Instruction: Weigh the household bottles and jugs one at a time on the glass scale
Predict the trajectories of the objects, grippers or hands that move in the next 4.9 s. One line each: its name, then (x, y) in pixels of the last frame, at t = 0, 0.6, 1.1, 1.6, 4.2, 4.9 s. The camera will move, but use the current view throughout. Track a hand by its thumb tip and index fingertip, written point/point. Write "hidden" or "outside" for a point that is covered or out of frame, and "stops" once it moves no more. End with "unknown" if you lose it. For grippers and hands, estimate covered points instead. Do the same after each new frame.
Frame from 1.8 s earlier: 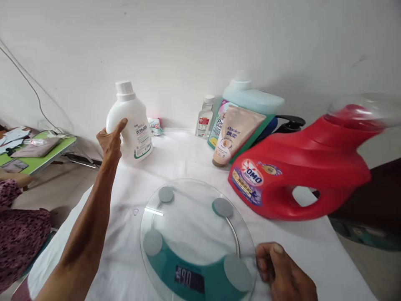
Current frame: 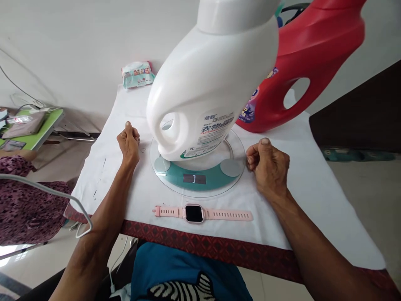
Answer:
white detergent jug: (207, 88) (207, 88) (199, 91) (195, 38) (214, 63) (214, 63)
pack of wet wipes: (138, 74) (138, 74) (138, 74) hidden (144, 78) (201, 149)
left hand: (128, 114)/(135, 139) (130, 115)/(132, 139) (168, 115)/(164, 131) (187, 27)/(159, 73) (147, 73)/(130, 73) (214, 162)/(191, 116)
right hand: (263, 137)/(247, 157) (261, 137)/(247, 157) (266, 133)/(249, 156) (271, 132)/(256, 156) (260, 136)/(252, 159) (255, 138)/(248, 158)

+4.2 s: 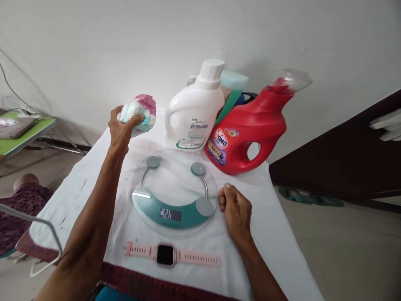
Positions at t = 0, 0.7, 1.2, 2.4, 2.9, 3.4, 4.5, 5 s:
pack of wet wipes: (139, 115) (179, 184) (179, 182) (179, 182) (179, 182) (174, 181) (239, 215) (239, 215)
left hand: (141, 115)/(127, 110) (186, 204)/(172, 157) (133, 151)/(140, 158) (144, 159)/(147, 165) stops
right hand: (227, 182)/(221, 201) (222, 184)/(218, 199) (222, 184)/(219, 199) (220, 187)/(220, 201) (159, 185)/(182, 167) (156, 187)/(173, 168) (259, 154)/(279, 152) (255, 129)/(262, 152)

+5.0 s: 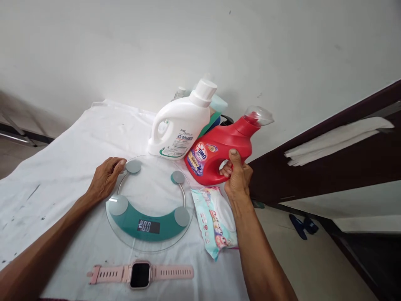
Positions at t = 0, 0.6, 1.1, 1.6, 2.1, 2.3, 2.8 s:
red OMO detergent jug: (221, 151) (210, 155) (193, 161) (189, 166) (193, 164) stops

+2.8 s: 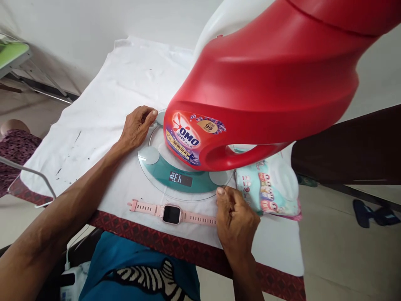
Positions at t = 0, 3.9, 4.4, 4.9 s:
white detergent jug: (229, 20) (229, 20) outside outside
red OMO detergent jug: (266, 96) outside outside outside
left hand: (156, 110)/(156, 119) (151, 29)/(129, 10) outside/(207, 31) outside/(202, 19)

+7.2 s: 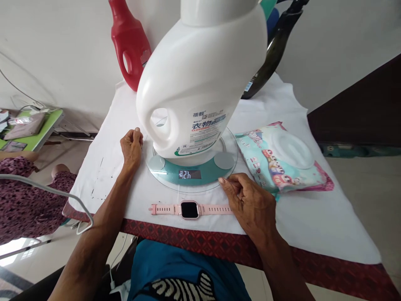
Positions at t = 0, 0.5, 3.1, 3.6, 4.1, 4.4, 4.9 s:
white detergent jug: (195, 88) (195, 88) (125, 52) (126, 48) stops
beige Rejoice conditioner tube: (240, 13) (240, 13) (240, 13) (240, 13) (227, 31) (201, 28) (189, 88)
left hand: (141, 127)/(139, 142) (142, 124)/(138, 143) (111, 46)/(114, 70) (208, 34)/(179, 6) (238, 50)/(216, 34) (230, 51)/(194, 39) (218, 112)/(185, 87)

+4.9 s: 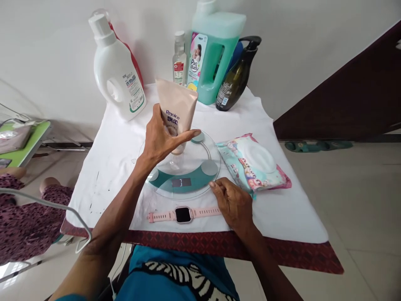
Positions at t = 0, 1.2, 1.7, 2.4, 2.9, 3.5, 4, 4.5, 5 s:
pack of wet wipes: (253, 165) (253, 165) (253, 165) (253, 165) (253, 165) (253, 165) (253, 165) (253, 165) (269, 159)
beige Rejoice conditioner tube: (175, 113) (178, 115) (178, 115) (178, 115) (179, 114) (117, 94) (116, 89) (122, 87) (122, 87)
left hand: (200, 133)/(172, 111) (139, 139)/(139, 143) (140, 140)/(139, 143) (157, 133)/(141, 122) (192, 141)/(171, 126) (137, 106)/(119, 104) (139, 108)/(108, 97) (268, 197)/(274, 136) (275, 181)/(266, 134)
right hand: (211, 182)/(215, 192) (212, 180)/(216, 191) (212, 181)/(215, 191) (211, 181)/(216, 192) (211, 184)/(214, 190) (212, 181)/(218, 192) (213, 180)/(218, 190) (216, 178)/(213, 178) unknown

